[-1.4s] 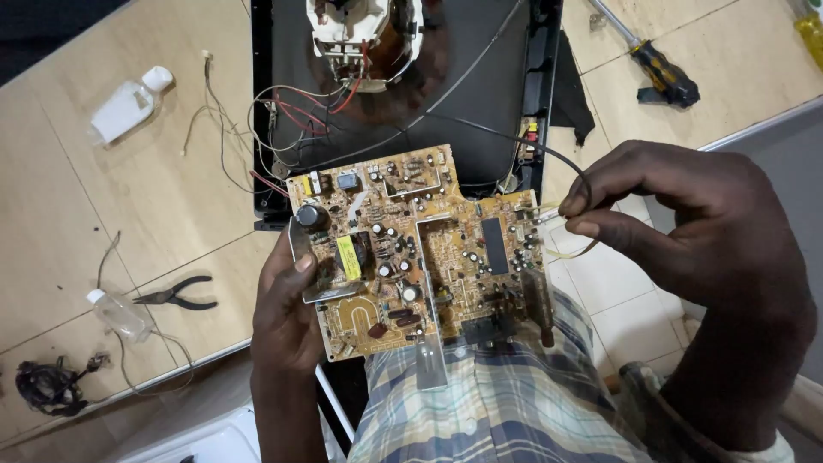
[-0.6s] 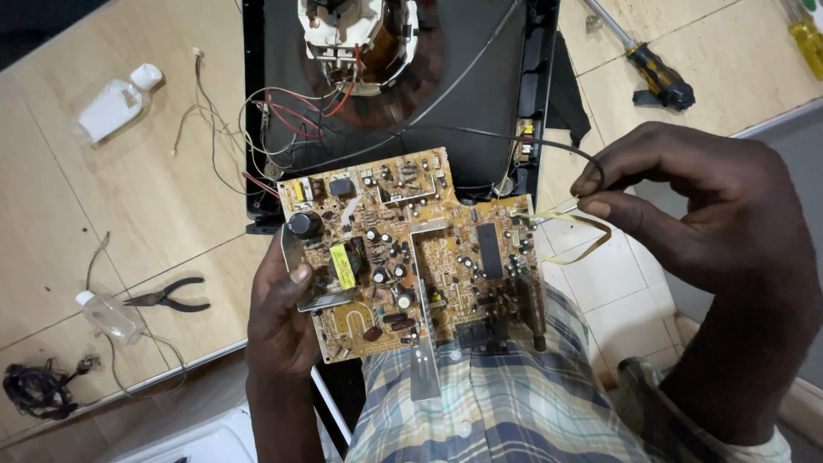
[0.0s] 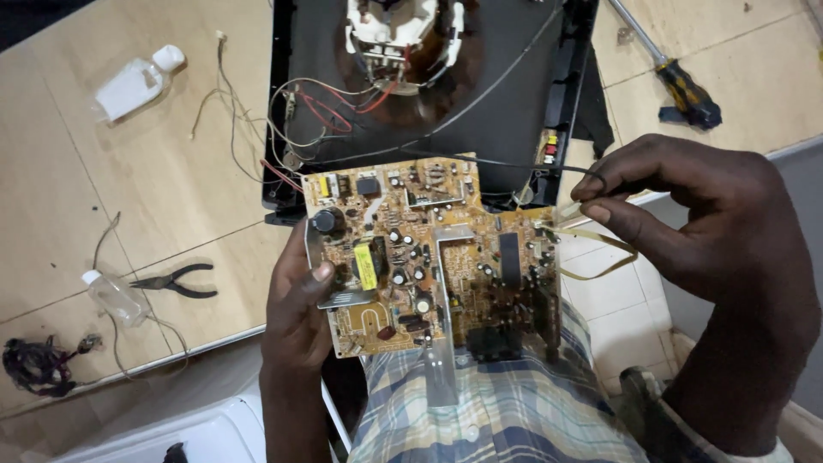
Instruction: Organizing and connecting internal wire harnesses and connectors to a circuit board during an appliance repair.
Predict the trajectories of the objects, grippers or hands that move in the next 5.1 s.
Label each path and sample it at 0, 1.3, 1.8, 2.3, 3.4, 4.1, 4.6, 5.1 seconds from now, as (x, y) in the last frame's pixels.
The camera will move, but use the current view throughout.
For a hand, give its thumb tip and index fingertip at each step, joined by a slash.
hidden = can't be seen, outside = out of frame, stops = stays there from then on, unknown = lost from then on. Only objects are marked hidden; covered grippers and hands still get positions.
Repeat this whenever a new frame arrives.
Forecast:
tan circuit board with metal heat sinks: (431, 264) (389, 267) (386, 268) (386, 264) (390, 270) (375, 276) (337, 295) (345, 294)
black cable with small white plug: (514, 165) (439, 141) (444, 131) (440, 134) (439, 101) (453, 154) stops
red and multicolored wire harness with wide white connector: (321, 109) (321, 109) (321, 109) (321, 109) (321, 109) (321, 109) (321, 109) (273, 112)
left hand: (330, 267)/(345, 200) (301, 281)/(319, 197) (296, 285)/(320, 199) (292, 286)/(320, 199) (300, 286)/(321, 203) (295, 286)/(309, 215) (269, 298)/(314, 217) (267, 300)/(311, 214)
right hand: (587, 203)/(588, 190) (481, 210)/(484, 190) (487, 171)/(490, 163) (488, 178)/(493, 163) (471, 184)/(482, 169) (424, 204)/(405, 142) (221, 143)/(198, 117) (262, 95)/(264, 100)

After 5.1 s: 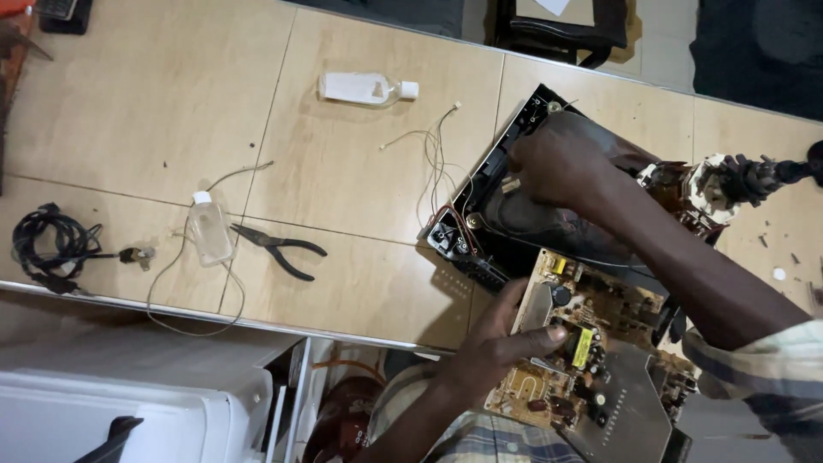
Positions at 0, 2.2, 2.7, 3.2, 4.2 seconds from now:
tan circuit board with metal heat sinks: (597, 356) (619, 354) (605, 352) (583, 350) (609, 360)
red and multicolored wire harness with wide white connector: (514, 184) hidden (637, 319) stops
thin beige wires with small white plugs: (433, 147) (433, 147) (433, 142) (405, 153) (556, 292)
left hand: (560, 331)/(533, 274) (575, 330)/(535, 274) (567, 328)/(530, 275) (554, 322)/(551, 285) (554, 330)/(529, 281)

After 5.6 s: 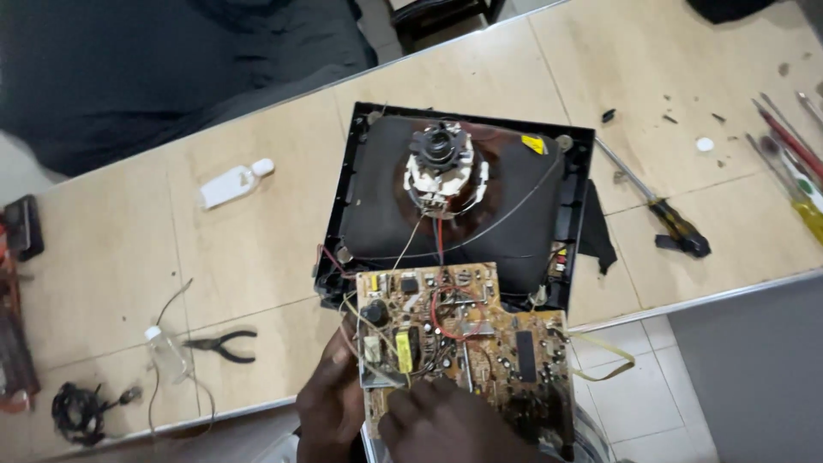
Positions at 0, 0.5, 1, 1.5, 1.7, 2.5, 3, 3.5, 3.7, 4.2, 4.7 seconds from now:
tan circuit board with metal heat sinks: (459, 354) (460, 349) (456, 346) (433, 334) (432, 341) (430, 346) (431, 348) (420, 346) (399, 350) (352, 365) (357, 364)
red and multicolored wire harness with wide white connector: (453, 315) (453, 315) (453, 315) (453, 315) (465, 278) (483, 280) (521, 273) (512, 285) (522, 282) (518, 287) (530, 281)
thin beige wires with small white plugs: (358, 337) (382, 345) (353, 212) stops
left hand: (340, 348)/(368, 302) (359, 349)/(375, 293) (373, 347)/(368, 297) (361, 346)/(372, 296) (355, 342)/(373, 305) (352, 342)/(362, 293) (350, 338)/(360, 293) (346, 335)/(360, 293) (345, 337)/(372, 291) (331, 347)/(358, 319) (337, 347)/(366, 315)
right hand: (394, 447)/(400, 427) outside/(359, 462) outside (394, 357)/(384, 341) (381, 364)/(381, 335) (463, 311)/(460, 309) (531, 387)/(517, 329) (434, 422)/(437, 401) (445, 412)/(443, 394) (445, 412)/(450, 399) (477, 408)/(478, 397)

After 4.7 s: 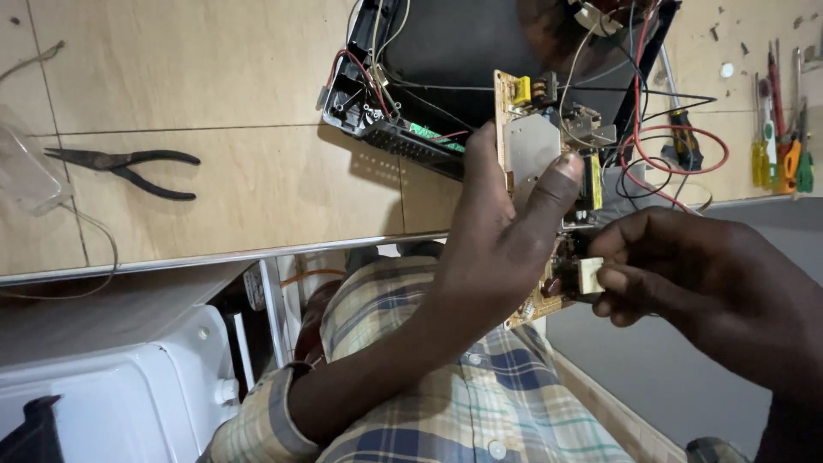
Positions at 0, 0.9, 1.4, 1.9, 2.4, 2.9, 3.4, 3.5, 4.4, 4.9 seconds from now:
tan circuit board with metal heat sinks: (553, 199) (555, 195) (562, 194) (557, 188) (555, 183) (560, 174) (561, 173) (558, 173) (559, 187) (559, 196)
left hand: (570, 163)/(552, 138) (571, 166)/(550, 142) (584, 169)/(559, 139) (582, 167)/(557, 130) (583, 166)/(560, 141) (589, 166)/(557, 132) (587, 166)/(556, 131) (587, 164)/(557, 131) (584, 177)/(559, 126) (584, 178)/(562, 130)
right hand: (609, 274)/(597, 264) (589, 272)/(585, 268) (593, 270)/(595, 271) (599, 270)/(593, 263) (594, 275)/(588, 265) (586, 274)/(590, 279) (587, 275)/(593, 278) (586, 272)/(592, 275) (595, 292)/(589, 261) (593, 290)/(578, 264)

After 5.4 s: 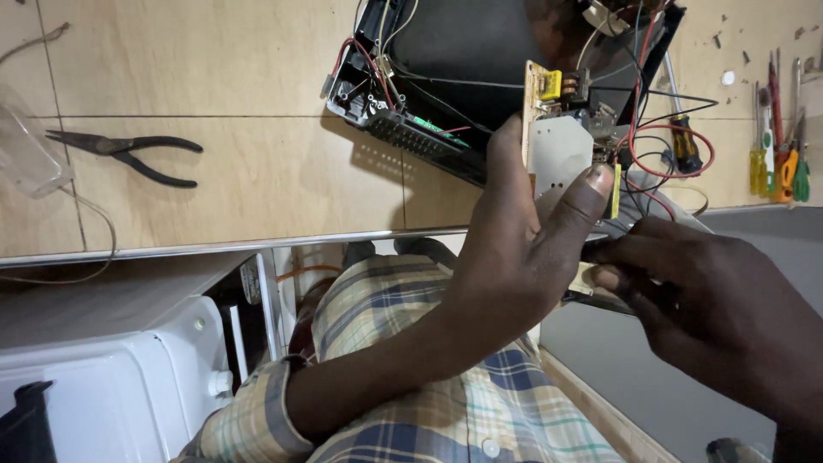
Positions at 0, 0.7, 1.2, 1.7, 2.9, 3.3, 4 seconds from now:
left hand: (596, 175)/(573, 127) (602, 163)/(573, 127) (596, 157)/(571, 121) (588, 150)/(568, 116) (594, 142)/(581, 116) (591, 145)/(580, 118) (583, 150)/(572, 122)
right hand: (606, 279)/(582, 269) (632, 281)/(601, 277) (611, 279)/(597, 295) (596, 273)/(587, 253) (590, 302)/(571, 302) (587, 270)/(577, 246) (650, 262)/(634, 257)

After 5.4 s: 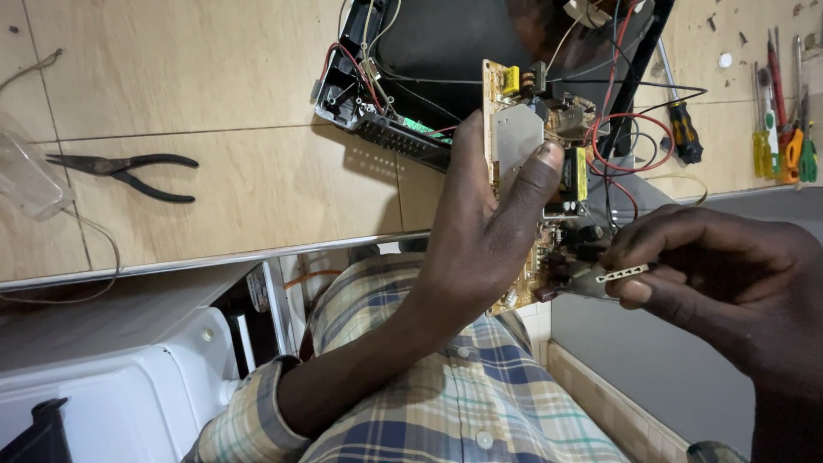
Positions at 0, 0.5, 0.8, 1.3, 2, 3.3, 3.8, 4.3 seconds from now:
tan circuit board with metal heat sinks: (543, 195) (543, 194) (544, 193) (538, 189) (538, 184) (573, 177) stops
red and multicolored wire harness with wide white connector: (621, 147) (620, 145) (622, 147) (619, 147) (617, 146) hidden (626, 143) (658, 130)
left hand: (547, 153)/(540, 123) (548, 153)/(540, 122) (549, 154)/(542, 123) (542, 150)/(536, 114) (544, 147)/(536, 116) (528, 153)/(485, 95) (523, 154)/(486, 100) (522, 139)/(479, 98)
right hand: (622, 288)/(624, 270) (609, 295)/(610, 264) (585, 308)/(567, 292) (587, 314)/(544, 278) (580, 293)/(546, 264) unknown

